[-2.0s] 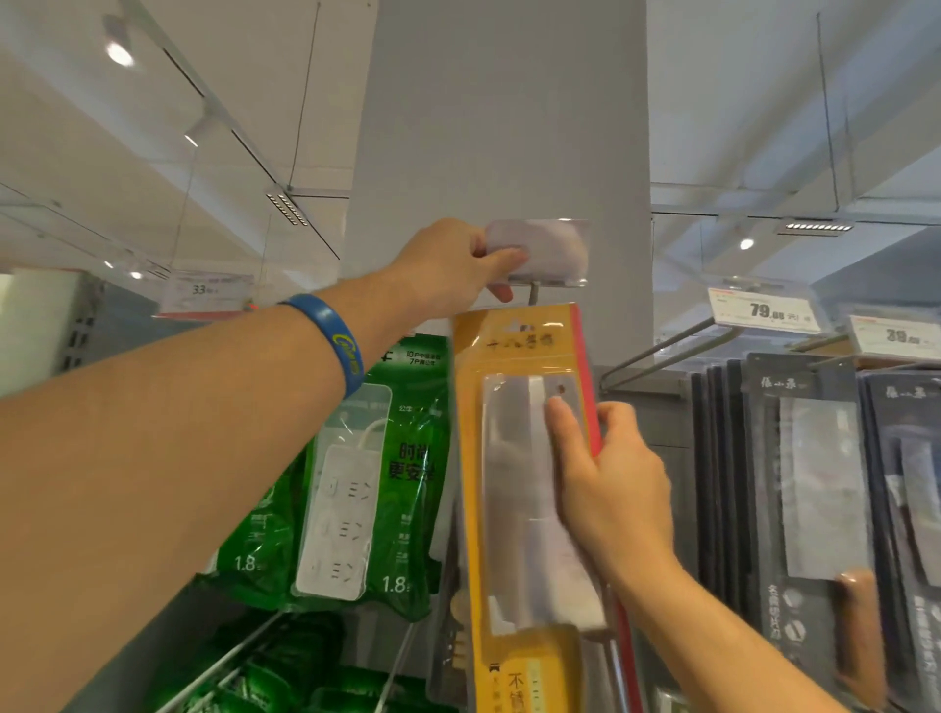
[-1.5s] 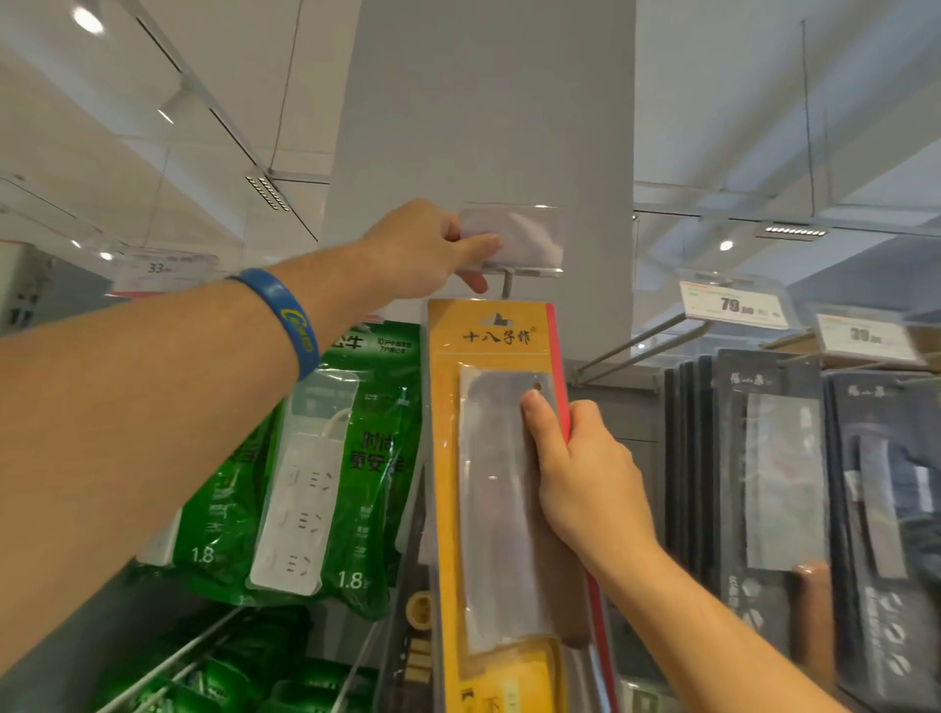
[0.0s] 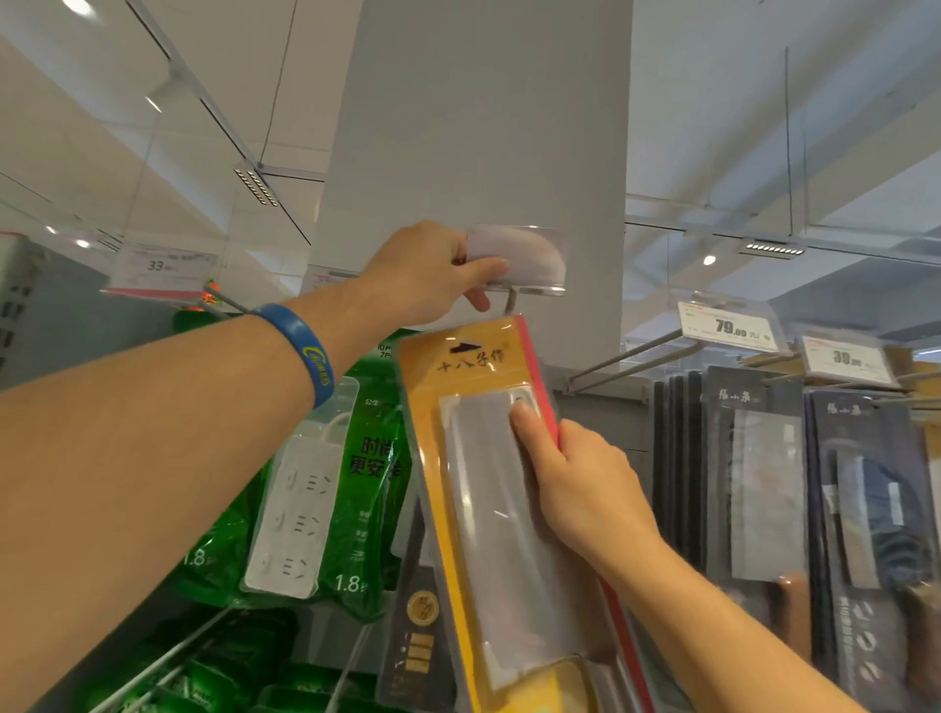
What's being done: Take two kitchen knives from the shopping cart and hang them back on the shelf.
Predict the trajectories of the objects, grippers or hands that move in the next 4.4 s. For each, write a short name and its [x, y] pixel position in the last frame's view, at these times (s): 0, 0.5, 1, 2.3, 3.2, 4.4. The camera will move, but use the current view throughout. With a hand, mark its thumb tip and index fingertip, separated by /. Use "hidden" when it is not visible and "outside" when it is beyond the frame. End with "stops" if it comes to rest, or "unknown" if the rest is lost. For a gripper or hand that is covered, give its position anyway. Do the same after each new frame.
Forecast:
cleaver in yellow package: [518, 529] [521, 524] [481, 537] [467, 520] [467, 531] hidden
clear price tag holder marked 89: [516, 259] [516, 255] [520, 259] [525, 245] [520, 284] hidden
left hand: [499, 257]/[486, 282] [502, 257]/[488, 282] [502, 260]/[491, 289] [511, 267]/[508, 260] [466, 375]/[481, 354] unknown
right hand: [523, 400]/[531, 461] [546, 387]/[551, 454] [516, 406]/[524, 456] [540, 248]/[587, 217] [571, 388]/[567, 377] unknown

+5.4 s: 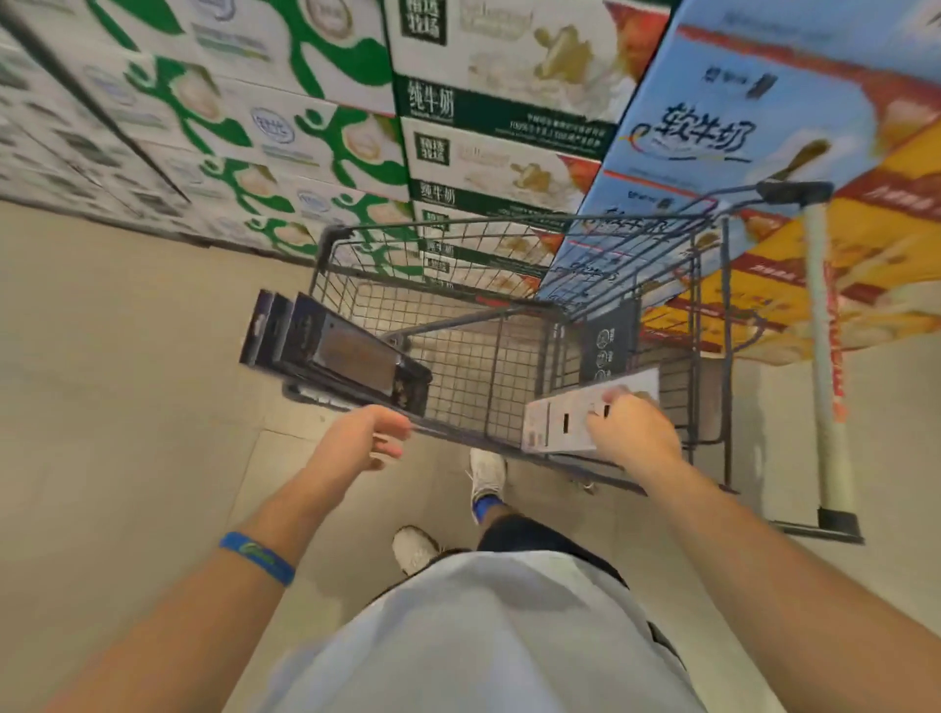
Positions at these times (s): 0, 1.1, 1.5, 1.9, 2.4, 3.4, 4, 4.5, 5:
steel-handled cleaver in black package: [588, 415] [488, 304] [405, 229] [428, 257] [451, 289] [514, 286] [485, 160] outside hidden
black-handled cleaver in black package: [360, 357] [360, 357] [360, 357] [360, 357] [363, 353] [396, 279] [414, 111] [681, 268] outside
left hand: [391, 423]/[408, 429] [488, 355]/[467, 321] [389, 215]/[384, 217] [335, 263]/[359, 273] [321, 334]/[295, 308] [352, 195]/[354, 210] [368, 45]/[406, 80] [732, 223]/[737, 209] unknown
right hand: [605, 408]/[613, 394] [527, 284]/[503, 290] [508, 144]/[499, 172] [434, 265]/[440, 277] [454, 312]/[470, 333] [497, 322]/[506, 324] [464, 186]/[467, 179] outside unknown

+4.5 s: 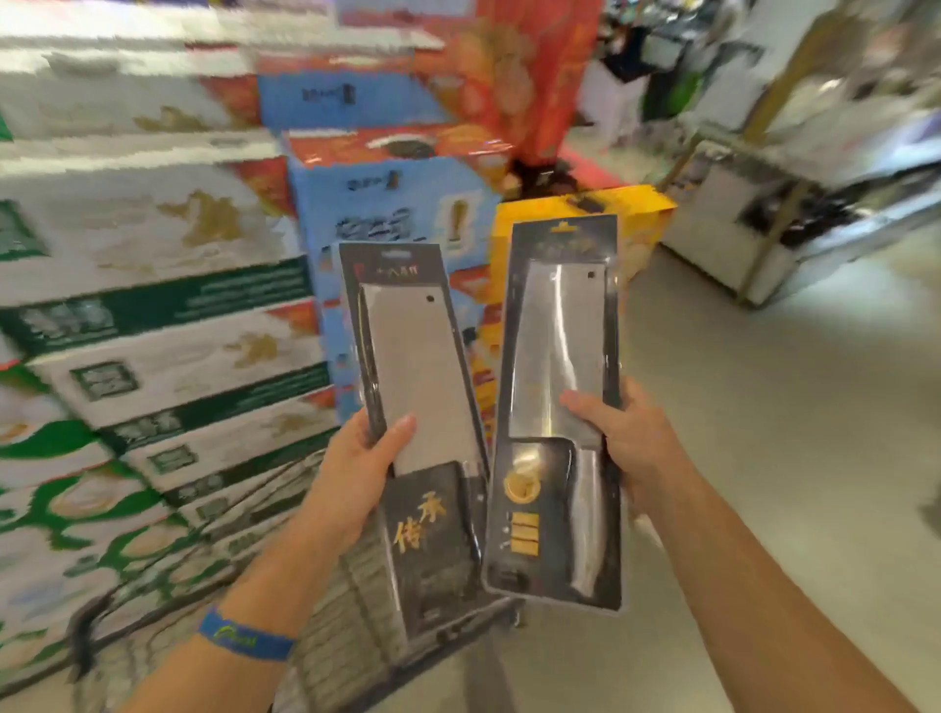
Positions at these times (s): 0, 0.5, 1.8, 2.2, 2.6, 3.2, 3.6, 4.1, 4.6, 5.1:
steel-handled cleaver in black package: [559, 412] outside hidden hidden hidden hidden hidden hidden hidden hidden
black-handled cleaver in black package: [421, 434] outside hidden hidden hidden hidden hidden hidden hidden hidden
left hand: [410, 415]/[410, 401] outside unknown
right hand: [558, 397]/[565, 378] outside unknown

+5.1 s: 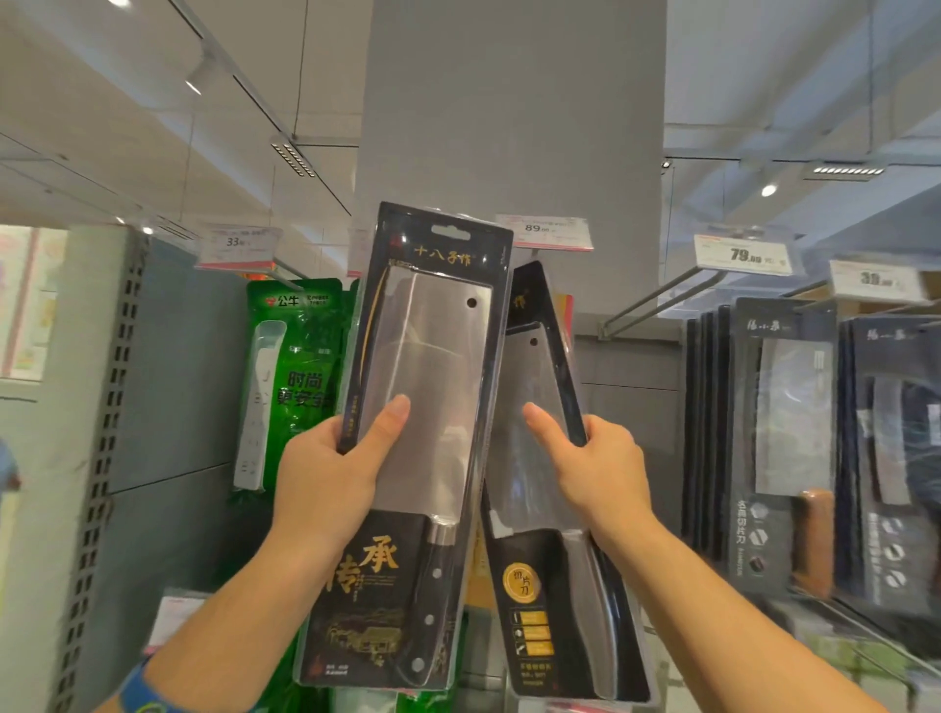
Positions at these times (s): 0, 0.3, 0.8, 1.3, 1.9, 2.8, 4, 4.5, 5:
steel-handled cleaver in black package: [547, 478] [540, 483] [546, 556] [560, 477] [540, 480] [462, 465] stops
black-handled cleaver in black package: [412, 448] [401, 443] [419, 465] [424, 453] [424, 455] [553, 504] [771, 495] [704, 530] [756, 477]
clear price tag holder marked 79: [743, 254] [743, 254] [743, 254] [743, 254] [743, 254] [743, 254] [757, 220] stops
left hand: [393, 402]/[395, 426] [383, 402]/[387, 437] [399, 410]/[402, 444] [402, 410]/[402, 432] [408, 423]/[404, 447] [537, 490]/[532, 522] [750, 219]/[726, 226] [745, 221]/[705, 234] [748, 225]/[714, 239]
right hand: [528, 403]/[556, 457] [524, 411]/[559, 465] [530, 467]/[574, 520] [569, 398]/[612, 457] [548, 395]/[579, 418] [617, 469]/[575, 492] [789, 421]/[844, 482] [711, 457]/[738, 506] [793, 416]/[799, 483]

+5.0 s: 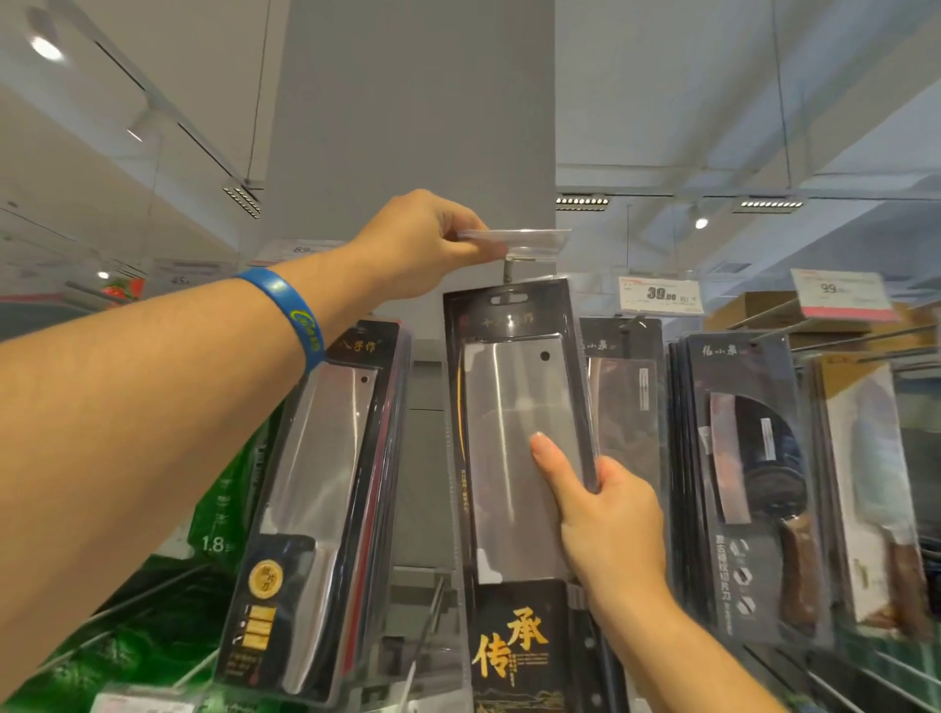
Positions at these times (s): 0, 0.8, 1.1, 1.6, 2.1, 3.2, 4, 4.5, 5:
black-handled cleaver in black package: [525, 500] [495, 512] [510, 507] [513, 516] [498, 515] [528, 502] [506, 498] [511, 487] [473, 459]
clear price tag holder marked 79: [516, 241] [514, 239] [514, 244] [518, 239] [518, 242] [516, 231] [519, 256] [512, 265] [505, 268]
left hand: [503, 240]/[487, 255] [504, 238]/[487, 252] [505, 243]/[493, 255] [520, 240]/[490, 251] [517, 247]/[496, 252] [517, 236]/[481, 254] [506, 265]/[497, 260] [500, 347]/[487, 281] outside
right hand: [545, 432]/[582, 505] [498, 428]/[521, 469] [529, 425]/[549, 486] [528, 422]/[543, 463] [498, 424]/[534, 486] [548, 415]/[556, 482] [508, 423]/[540, 453] [545, 478]/[558, 531] outside

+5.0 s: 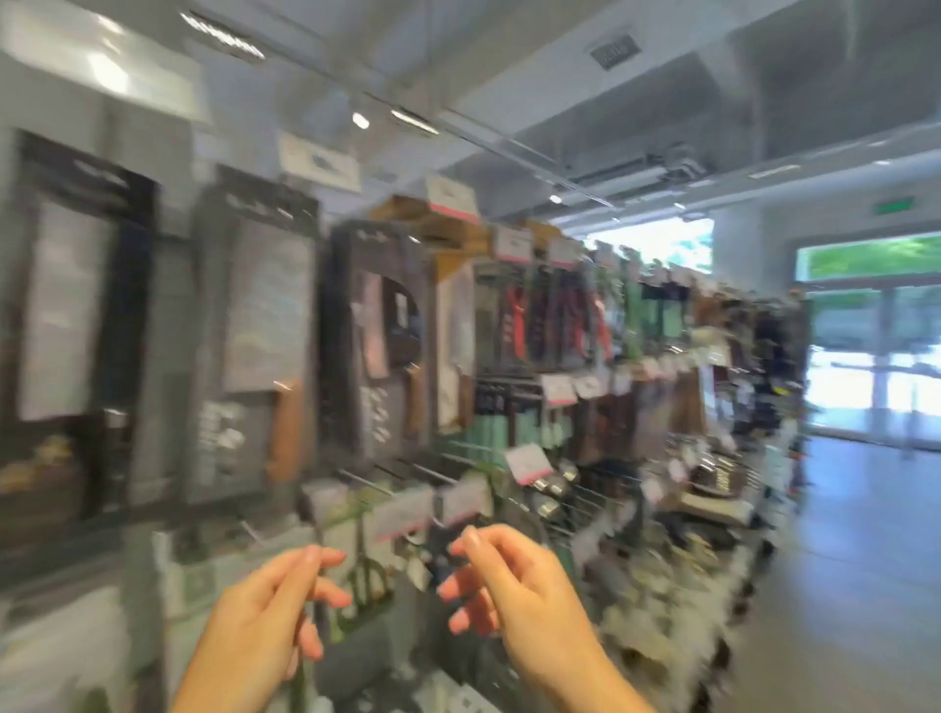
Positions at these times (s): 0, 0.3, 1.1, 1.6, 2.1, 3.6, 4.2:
left hand: [322, 567]/[351, 575] outside unknown
right hand: [478, 562]/[468, 588] outside unknown

